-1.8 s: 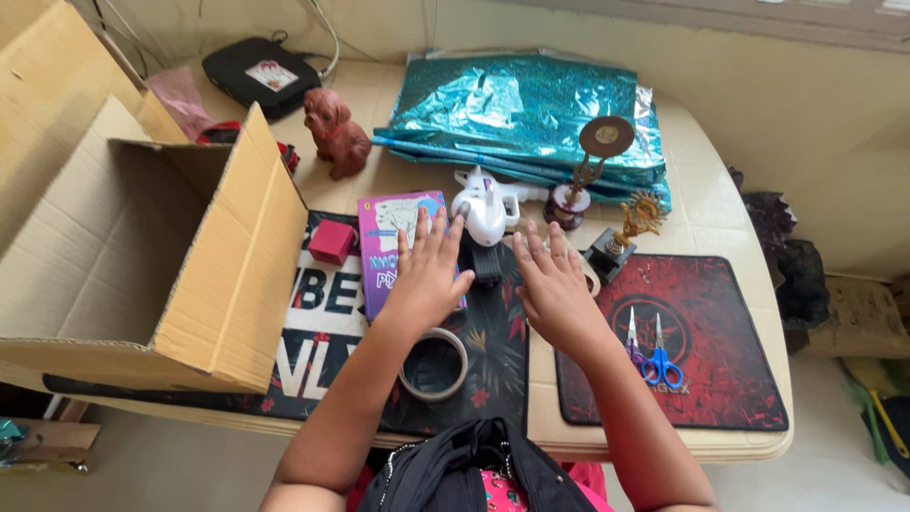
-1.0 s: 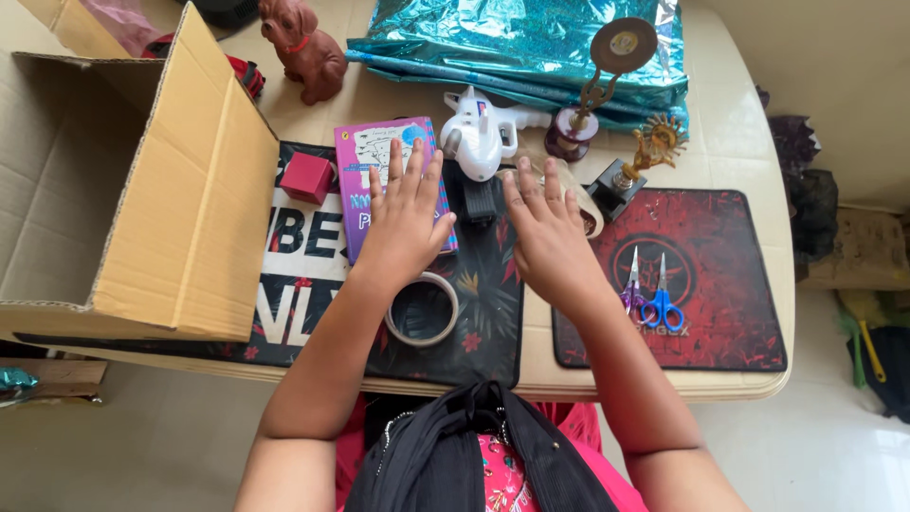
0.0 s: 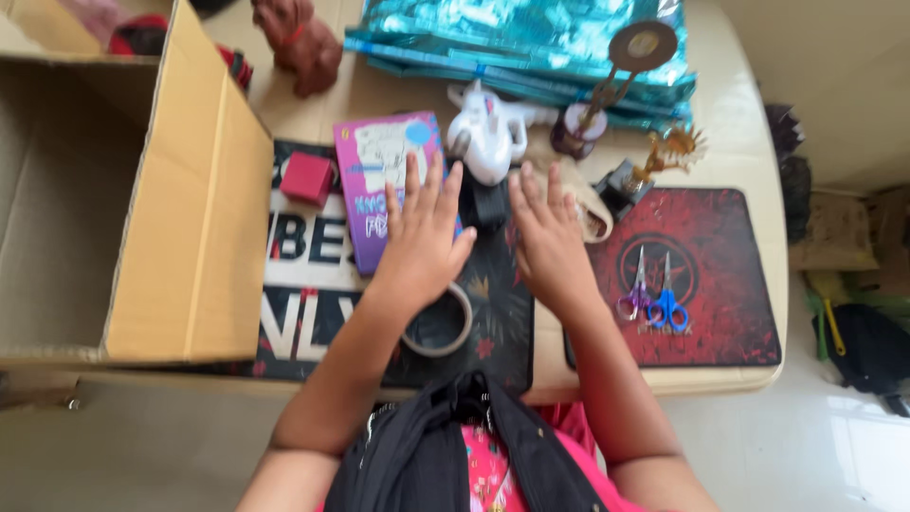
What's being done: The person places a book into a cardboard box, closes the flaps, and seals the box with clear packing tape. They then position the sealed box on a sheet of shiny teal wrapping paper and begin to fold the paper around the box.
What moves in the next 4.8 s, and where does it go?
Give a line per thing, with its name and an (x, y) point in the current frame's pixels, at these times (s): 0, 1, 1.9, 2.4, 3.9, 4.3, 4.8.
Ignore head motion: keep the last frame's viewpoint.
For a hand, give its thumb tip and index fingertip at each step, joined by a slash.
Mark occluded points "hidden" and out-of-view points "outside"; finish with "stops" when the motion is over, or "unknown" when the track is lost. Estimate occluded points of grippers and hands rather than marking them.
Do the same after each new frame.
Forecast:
open brown cardboard box: (121, 199) (121, 199) (121, 199) (121, 199) (105, 255) (116, 245) (237, 217)
left hand: (474, 236)/(454, 168) (473, 239)/(452, 177) (451, 147)/(430, 83) (450, 130)/(429, 67) outside outside (74, 414)/outside
right hand: (523, 241)/(517, 180) (546, 252)/(525, 191) (522, 126)/(507, 82) (501, 65)/(482, 49) (245, 134)/(178, 29) (231, 107)/(203, 70) (358, 77)/(368, 43)

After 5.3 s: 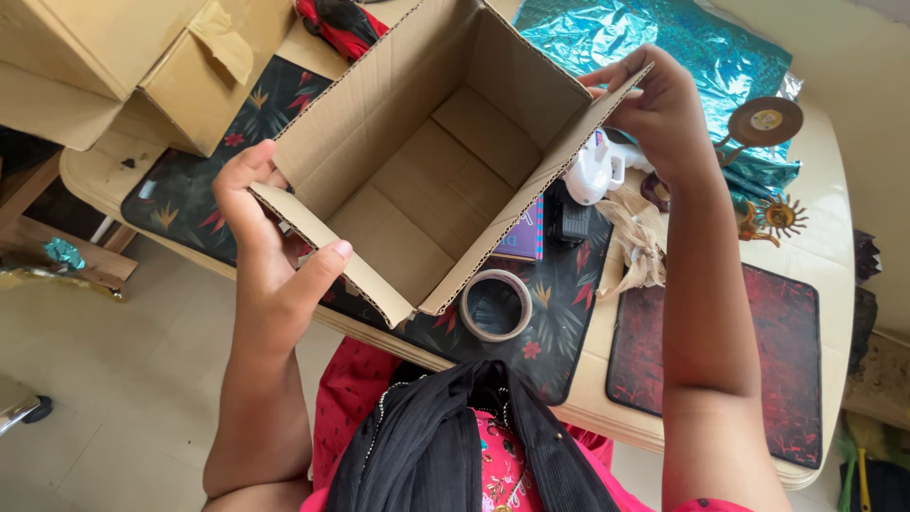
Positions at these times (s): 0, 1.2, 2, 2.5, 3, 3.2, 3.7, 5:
open brown cardboard box: (427, 164) (414, 174) (414, 172) (423, 180) (421, 174) (420, 177) (407, 194) (242, 236)
left hand: (336, 252)/(265, 154) (278, 226)/(256, 142) (275, 207)/(249, 126) (282, 221)/(264, 134) (273, 230)/(256, 140) (262, 247)/(248, 139) (264, 281)/(227, 160) (110, 272)/(92, 233)
right hand: (593, 101)/(614, 84) (591, 138)/(614, 130) (614, 178)/(618, 167) (615, 178)/(611, 160) (605, 201)/(610, 177) (615, 211)/(607, 183) (597, 231)/(580, 163) (439, 131)/(443, 97)

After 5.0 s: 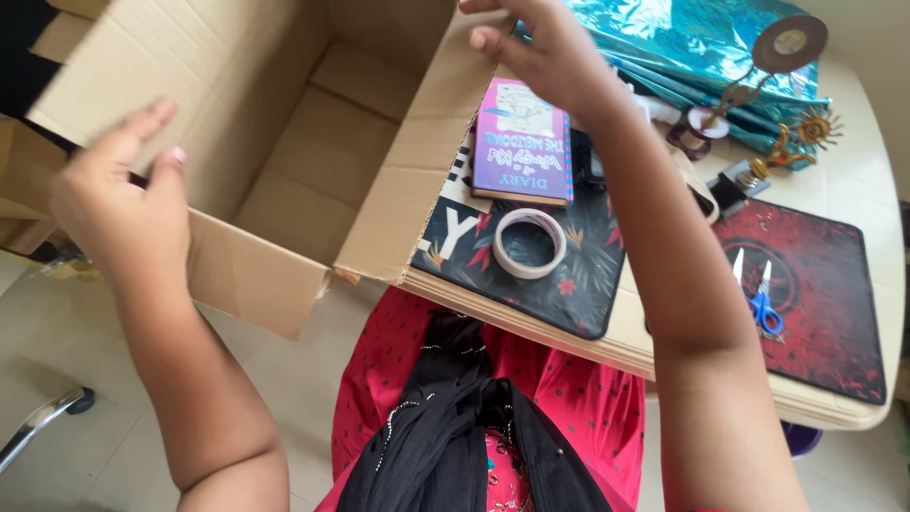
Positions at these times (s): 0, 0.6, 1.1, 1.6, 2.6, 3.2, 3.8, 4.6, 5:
open brown cardboard box: (291, 135) (301, 144) (333, 130) (341, 127) (322, 126) (260, 205) stops
purple Wimpy Kid book: (523, 139) (523, 139) (523, 139) (509, 134) (573, 20) (518, 3) (299, 5) (240, 70) (283, 93)
left hand: (175, 152)/(165, 102) (204, 167)/(195, 120) (244, 144)/(243, 100) (285, 166)/(240, 98) (292, 171)/(244, 105) (298, 159)/(234, 83) (337, 71)/(335, 64) (240, 28)/(276, 31) (295, 89)/(311, 101)
right hand: (478, 33)/(481, 3) (465, 141)/(462, 67) (523, 153)/(520, 70) (519, 126)/(538, 82) outside (649, 56)/(631, 46) (476, 153)/(496, 97) (463, 41)/outside (452, 72)/(369, 36)

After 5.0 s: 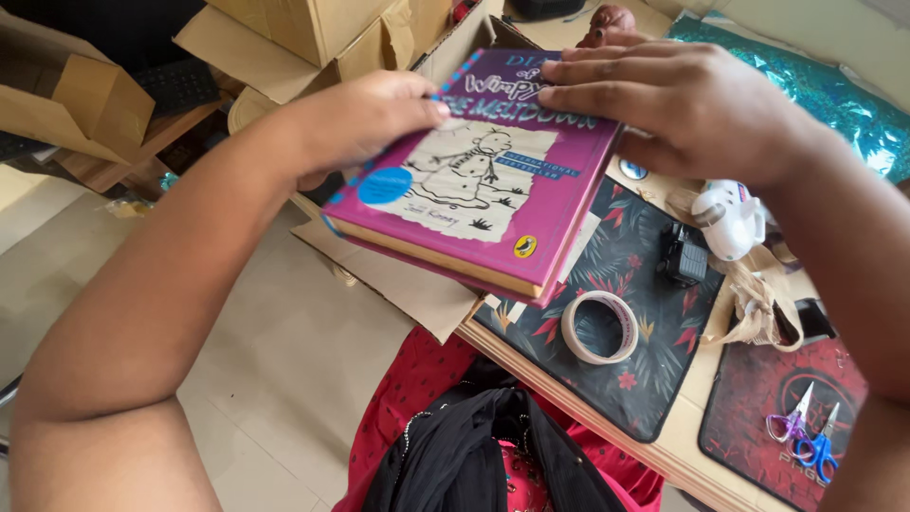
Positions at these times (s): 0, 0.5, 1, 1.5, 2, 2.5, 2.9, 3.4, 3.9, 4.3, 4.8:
open brown cardboard box: (419, 263) (419, 263) (446, 180) (443, 172) (459, 179) (482, 194) (477, 188) (516, 192) (546, 187) (555, 186) (596, 183)
purple Wimpy Kid book: (476, 171) (480, 186) (453, 177) (471, 192) (472, 200) (594, 215) stops
left hand: (435, 120)/(440, 128) (427, 161)/(427, 97) (401, 145)/(410, 104) (405, 147)/(409, 104) (416, 159)/(410, 106) (470, 257)/(469, 157) (445, 226)/(425, 149) (406, 177)/(414, 93) (428, 126)/(428, 63) (453, 116)/(464, 47) (509, 100)/(534, 55)
right hand: (616, 150)/(548, 102) (560, 143)/(503, 139) (530, 138)/(482, 127) (549, 172)/(513, 156) (532, 176)/(532, 170) (549, 215)/(529, 172) (579, 268)/(547, 192) (599, 255)/(603, 212) (689, 221)/(696, 201) (677, 226)/(729, 165) (760, 232)/(790, 196)

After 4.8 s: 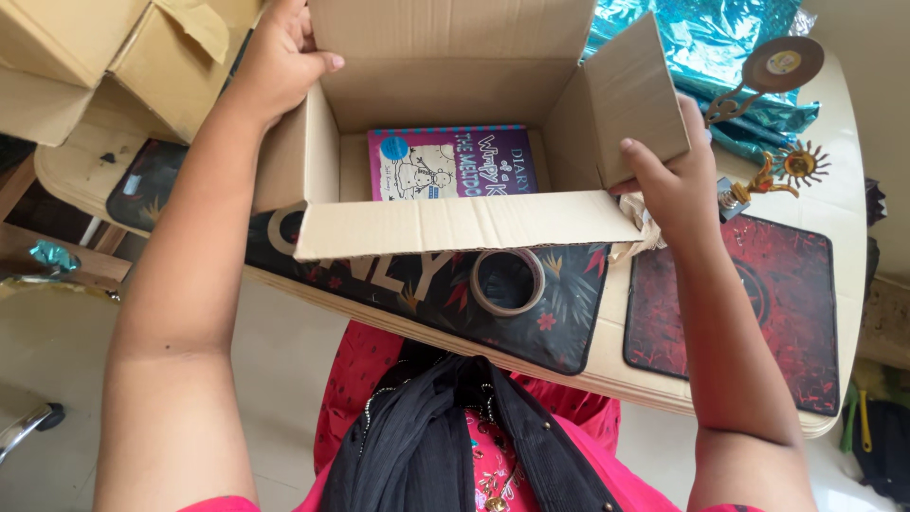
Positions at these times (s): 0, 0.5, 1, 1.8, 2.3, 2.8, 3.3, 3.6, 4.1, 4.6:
open brown cardboard box: (455, 135) (472, 145) (468, 147) (460, 146) (460, 151) (462, 155) (470, 153) (470, 153) (470, 153) (452, 128)
left hand: (342, 61)/(347, 1) (371, 46)/(383, 17) (340, 65)/(346, 18) (299, 243)/(322, 152) (344, 271)/(339, 238) (339, 281)/(340, 231) (415, 350)/(400, 316) (523, 335)/(526, 316) (402, 289)/(397, 281) (215, 178)/(258, 138)
right hand: (628, 143)/(650, 97) (645, 194)/(720, 114) (641, 206)/(702, 147) (637, 164)/(600, 140) (615, 168)/(586, 140) (632, 159)/(624, 145) (740, 199)/(731, 191) (694, 242)/(688, 235) (653, 194)/(649, 190) (596, 80)/(577, 76)

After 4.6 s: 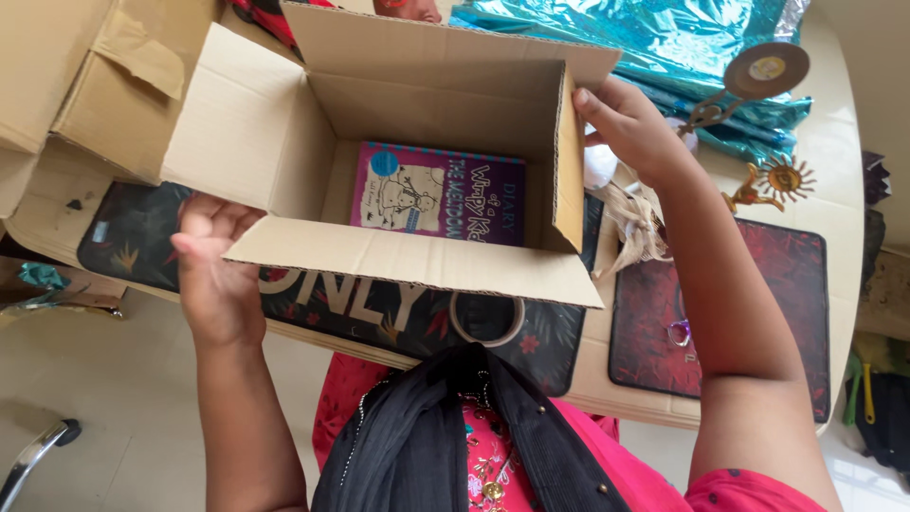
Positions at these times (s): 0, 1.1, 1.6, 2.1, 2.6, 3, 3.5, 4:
open brown cardboard box: (427, 164) (424, 166) (398, 222) (322, 208) (314, 182) (372, 195) (389, 211) (386, 210)
left hand: (175, 243)/(223, 188) (285, 169)/(276, 152) (254, 234)/(223, 195) (166, 245)/(128, 215) (159, 243)/(125, 218) (223, 209)/(197, 175) (259, 248)/(209, 155) (241, 241)/(203, 199)
right hand: (580, 93)/(560, 87) (566, 154)/(605, 78) (527, 214)/(549, 123) (497, 150)/(501, 87) (530, 146)/(528, 114) (514, 198)/(541, 113) (566, 180)/(589, 122) (565, 187)/(584, 131)

